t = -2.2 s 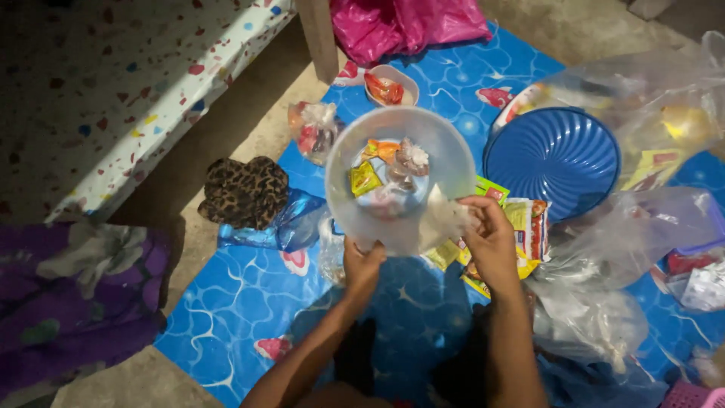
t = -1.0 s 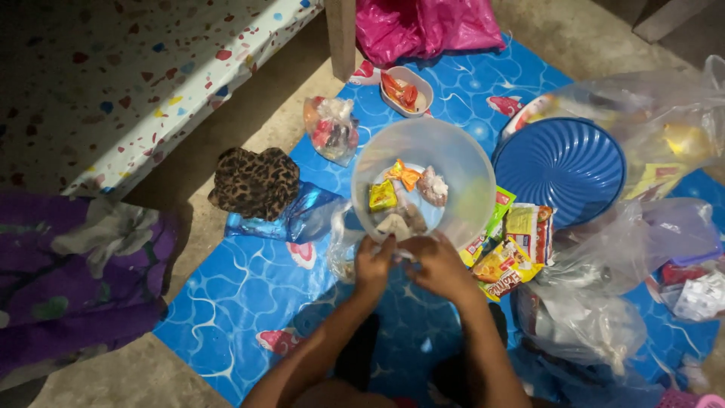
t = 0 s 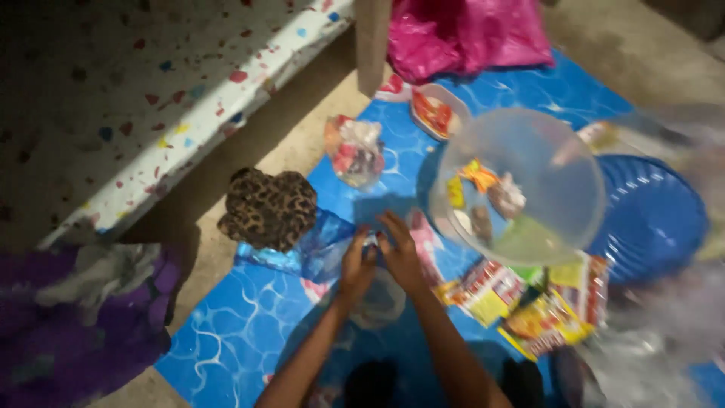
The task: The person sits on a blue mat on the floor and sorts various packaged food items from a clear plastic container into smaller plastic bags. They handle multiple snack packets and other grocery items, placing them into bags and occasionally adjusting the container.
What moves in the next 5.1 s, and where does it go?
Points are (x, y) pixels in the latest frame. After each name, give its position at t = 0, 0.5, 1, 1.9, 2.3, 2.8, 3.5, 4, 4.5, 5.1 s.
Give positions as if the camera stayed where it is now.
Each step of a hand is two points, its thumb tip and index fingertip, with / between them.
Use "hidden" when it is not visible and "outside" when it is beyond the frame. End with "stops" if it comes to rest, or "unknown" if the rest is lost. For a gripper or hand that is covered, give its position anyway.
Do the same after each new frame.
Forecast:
clear plastic bag of red and mixed packets: (355, 151) (356, 154) (386, 248) (408, 291) (431, 316) (418, 288) (407, 298) (400, 299) (419, 329) (407, 329)
small knotted clear plastic bag: (377, 299) (374, 272) (378, 332) (315, 340) stops
left hand: (373, 248)/(367, 226) (362, 237)/(353, 218) (404, 272)/(392, 248) (416, 301)/(427, 281) (418, 312)/(423, 288) (421, 309)/(420, 284) (397, 322)/(400, 295) (384, 307)/(377, 292) (385, 320)/(381, 308) (403, 311)/(402, 299)
right hand: (379, 236)/(381, 218) (383, 203)/(375, 198) (431, 275)/(428, 282) (427, 293)/(421, 283) (423, 298)/(427, 299) (446, 292)/(440, 293) (415, 314)/(412, 307) (390, 325)/(399, 294) (433, 300)/(432, 292) (432, 314)/(427, 292)

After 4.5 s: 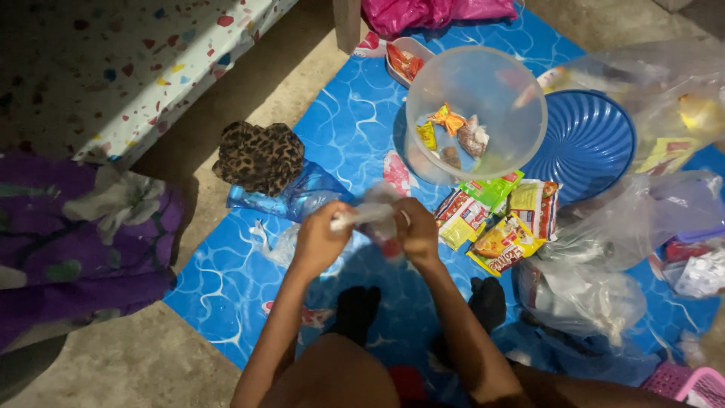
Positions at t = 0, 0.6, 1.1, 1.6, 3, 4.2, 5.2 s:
clear plastic bag of red and mixed packets: (377, 220) (373, 232) (367, 231) (377, 234) (366, 230) (371, 218) (359, 230)
left hand: (352, 222)/(349, 212) (373, 226)/(373, 219) (344, 222)/(349, 216) (312, 230)/(321, 230) (354, 260)/(343, 215) (335, 207)/(332, 196) (314, 203)/(309, 203)
right hand: (398, 214)/(397, 207) (399, 229)/(395, 212) (418, 213)/(407, 215) (437, 208)/(428, 209) (386, 246)/(376, 205) (344, 209)/(347, 190) (377, 220)/(383, 209)

